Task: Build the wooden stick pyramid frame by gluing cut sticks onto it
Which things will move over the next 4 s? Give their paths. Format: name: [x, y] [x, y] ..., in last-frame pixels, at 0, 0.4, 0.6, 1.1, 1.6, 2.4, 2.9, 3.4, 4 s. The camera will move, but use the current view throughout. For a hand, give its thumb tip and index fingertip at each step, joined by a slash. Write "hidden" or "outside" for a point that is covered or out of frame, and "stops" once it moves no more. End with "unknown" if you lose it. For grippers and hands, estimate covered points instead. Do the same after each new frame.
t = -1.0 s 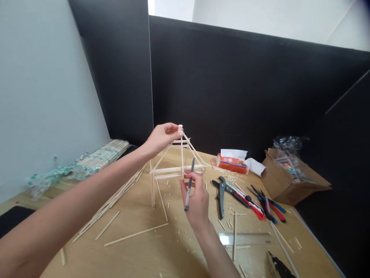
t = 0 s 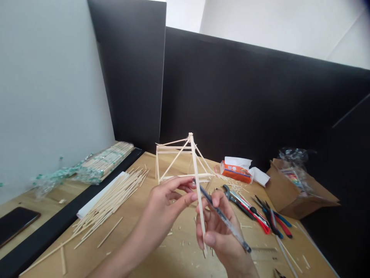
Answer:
grey ballpoint pen: [223, 217] [223, 215] [269, 211] [340, 213] [270, 207] [273, 200] [285, 203] [211, 208] [208, 206]
cut wooden stick: [198, 195] [201, 195] [259, 185] [352, 191] [246, 176] [260, 178] [270, 182] [200, 174] [200, 171]
left hand: [197, 191]/[198, 180] [189, 188]/[192, 188] [183, 186]/[187, 178] [220, 247]/[231, 251] [215, 218]/[218, 202] [223, 274]/outside unknown
right hand: [208, 242]/[216, 209] [214, 244]/[218, 209] [264, 227]/[264, 203] [344, 231]/[344, 212] [248, 206]/[258, 192] [258, 202]/[264, 187] [266, 201]/[275, 191] [201, 199]/[202, 196] [201, 197]/[201, 194]

